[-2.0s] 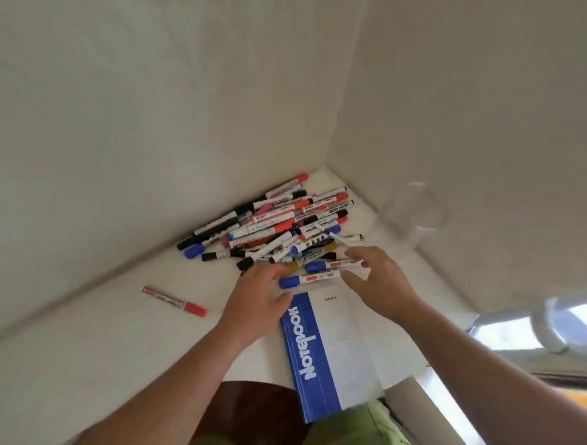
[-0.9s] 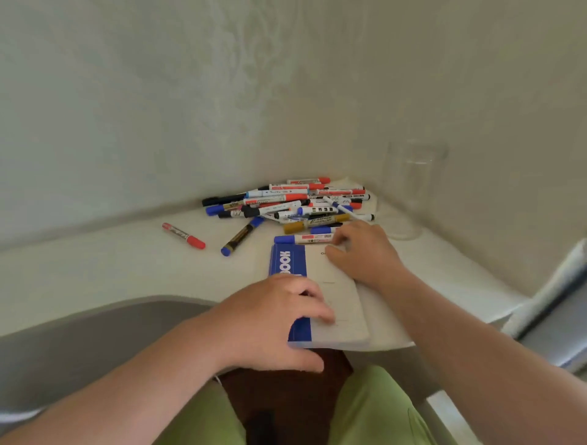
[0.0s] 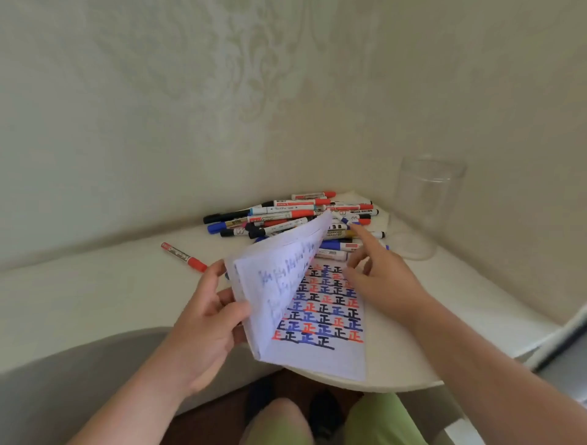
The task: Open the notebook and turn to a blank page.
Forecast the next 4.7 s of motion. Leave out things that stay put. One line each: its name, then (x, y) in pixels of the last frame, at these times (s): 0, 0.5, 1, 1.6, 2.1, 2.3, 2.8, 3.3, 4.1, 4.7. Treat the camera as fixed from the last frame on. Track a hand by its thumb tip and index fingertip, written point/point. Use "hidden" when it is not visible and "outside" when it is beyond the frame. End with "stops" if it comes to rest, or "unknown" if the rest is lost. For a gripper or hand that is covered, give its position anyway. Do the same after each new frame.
blue and white notebook: (293, 303) (283, 309) (285, 311) (299, 314) (302, 312) (304, 313) (302, 311) (304, 312) (301, 310) (301, 308)
left hand: (259, 310)/(253, 265) (238, 314)/(206, 267) (228, 315)/(204, 274) (207, 303)/(235, 325) (241, 314)/(208, 339) (260, 320)/(224, 314) (363, 378)/(364, 340) (375, 378)/(376, 322) (294, 300)/(291, 301) (299, 299)/(272, 336)
right hand: (345, 268)/(347, 225) (328, 276)/(338, 255) (340, 278)/(341, 277) (296, 319)/(282, 283) (350, 284)/(348, 264) (356, 284)/(359, 262) (353, 279)/(357, 262) (404, 240)/(380, 247) (343, 306)/(332, 283) (345, 254)/(321, 271)

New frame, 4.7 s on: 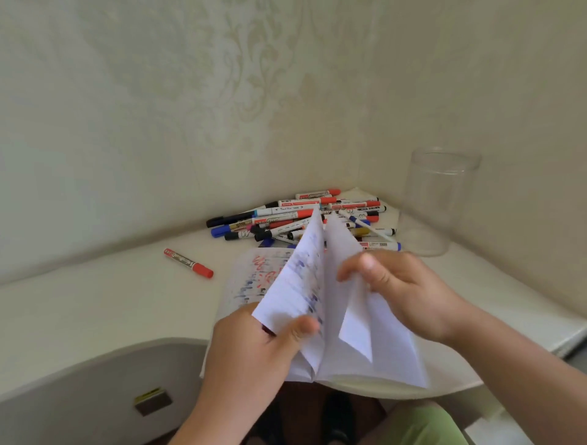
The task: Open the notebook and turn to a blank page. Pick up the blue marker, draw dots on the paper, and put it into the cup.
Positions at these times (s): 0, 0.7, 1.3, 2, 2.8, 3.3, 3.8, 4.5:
white marker with blue cap: (327, 252) (327, 252) (320, 252) (330, 246) (331, 239) (326, 217) (369, 215) (364, 229)
left hand: (319, 307)/(290, 347) (302, 305)/(336, 312) (333, 279)/(334, 274) (329, 252)/(320, 239) (336, 243)/(345, 219) (323, 245)/(319, 230) (326, 293)/(333, 266) (328, 290)/(331, 265)
right hand: (365, 256)/(336, 274) (357, 307)/(363, 261) (332, 243)/(332, 240) (342, 247)/(342, 243) (331, 216)/(314, 224) (349, 245)/(321, 197) (352, 192)/(344, 214) (339, 224)/(339, 233)

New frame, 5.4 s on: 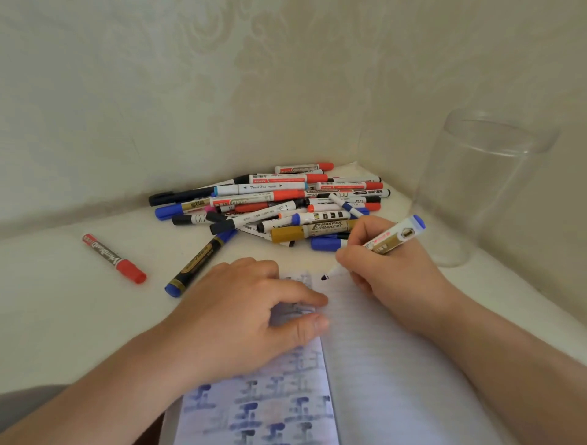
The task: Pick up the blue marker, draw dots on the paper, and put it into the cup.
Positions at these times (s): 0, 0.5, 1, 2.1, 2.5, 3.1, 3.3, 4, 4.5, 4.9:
white marker with blue cap: (378, 245) (367, 244) (366, 245) (366, 244) (347, 228) (328, 253) (328, 253) (310, 266) (390, 191) (549, 73)
left hand: (327, 310)/(334, 282) (329, 314)/(336, 262) (329, 311)/(336, 259) (329, 311)/(337, 262) (280, 270)/(275, 245) (282, 275)/(291, 248) (281, 274)/(293, 248) (269, 272)/(291, 254) (333, 340)/(317, 268) (345, 344)/(357, 292)
right hand: (338, 255)/(355, 260) (334, 253)/(351, 256) (333, 258)/(348, 260) (332, 258)/(350, 260) (353, 231)/(327, 219) (347, 248)/(329, 249) (348, 248)/(329, 245) (327, 266)/(304, 257) (396, 195)/(394, 205) (554, 80)/outside

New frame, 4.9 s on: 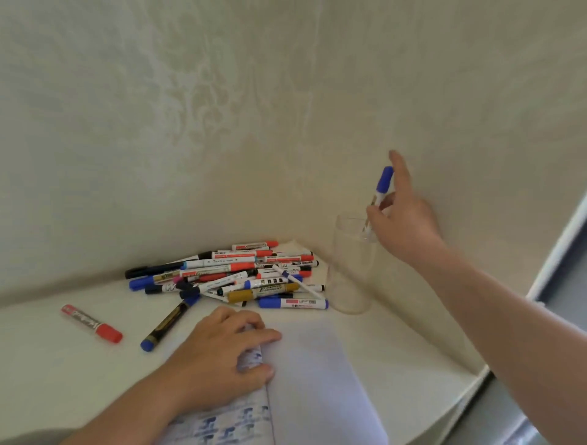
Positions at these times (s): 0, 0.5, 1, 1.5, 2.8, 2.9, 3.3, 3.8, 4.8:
white marker with blue cap: (377, 200) (354, 272) stops
white marker with blue cap: (293, 303) (293, 303) (298, 307) (285, 316) (300, 303) (295, 305) (299, 299) (293, 302) (293, 301)
left hand: (278, 364)/(287, 330) (298, 354)/(278, 325) (273, 367)/(264, 317) (276, 339)/(252, 297) (275, 356)/(288, 332) (274, 355)/(288, 331) (272, 357)/(269, 329) stops
right hand: (376, 205)/(391, 155) (352, 234)/(341, 226) (287, 307)/(288, 299) (261, 315)/(259, 312) (269, 309)/(278, 308) (269, 315)/(278, 313) (275, 307)/(285, 308) (274, 315)/(281, 315) (276, 313)/(284, 314)

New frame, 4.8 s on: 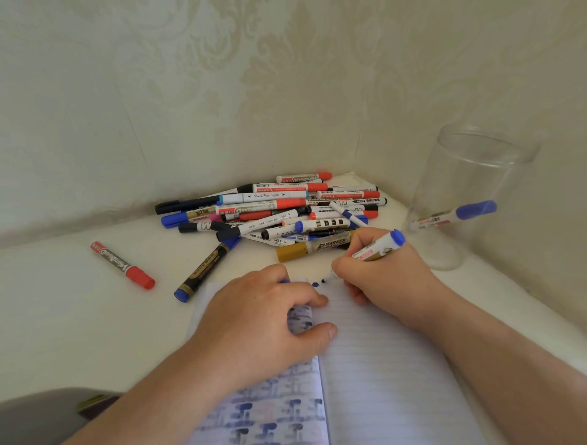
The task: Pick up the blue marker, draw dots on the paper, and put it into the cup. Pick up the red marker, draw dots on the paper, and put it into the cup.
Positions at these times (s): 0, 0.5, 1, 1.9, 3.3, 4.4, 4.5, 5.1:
white marker with blue cap: (367, 254) (367, 244) (333, 262) (231, 214) outside outside outside hidden
white marker with red cap: (122, 264) (122, 264) (122, 264) (122, 264) (223, 165) (392, 234) (385, 242) (369, 249)
left hand: (340, 326)/(330, 286) (303, 285)/(287, 243) (304, 290)/(300, 270) (191, 227)/(208, 209) (211, 191)/(199, 148) (325, 298)/(333, 277) (326, 299)/(337, 277) (332, 303)/(345, 281)
right hand: (339, 266)/(351, 268) (350, 254)/(346, 243) (352, 254)/(327, 254) (335, 275)/(329, 217) (349, 258)/(320, 236) (364, 215)/(361, 236) (339, 244)/(349, 250) (335, 263)/(350, 266)

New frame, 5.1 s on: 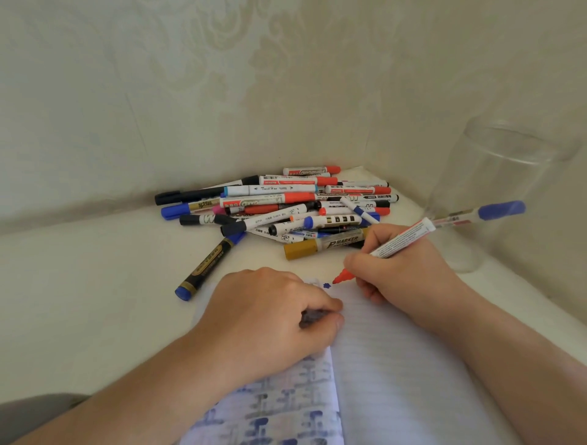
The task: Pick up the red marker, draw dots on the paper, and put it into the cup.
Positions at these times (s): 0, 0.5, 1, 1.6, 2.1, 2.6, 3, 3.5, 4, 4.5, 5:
white marker with red cap: (386, 250) (386, 250) (382, 254) (397, 243) (385, 244) (331, 253) (329, 259) outside (547, 172) (526, 221) (526, 221)
marker with gold cap: (329, 242) (329, 242) (329, 242) (329, 242) (329, 242) (329, 242) (329, 242) (329, 242) (329, 242) (332, 242) (359, 241)
left hand: (348, 307)/(360, 283) (347, 307)/(358, 284) (346, 312)/(355, 286) (326, 283)/(326, 259) (310, 270)/(305, 248) (296, 262)/(299, 243) (297, 247)/(293, 262) (354, 326)/(343, 258) (357, 323)/(335, 256) (353, 327)/(314, 280) (353, 324)/(314, 271)
right hand: (348, 263)/(365, 267) (349, 264)/(366, 269) (345, 266)/(362, 270) (350, 254)/(372, 258) (385, 239)/(361, 248) (341, 260)/(351, 249) (348, 265)/(331, 253) outside (528, 122)/(541, 143) (329, 258)/(328, 238) (359, 249)/(339, 218)

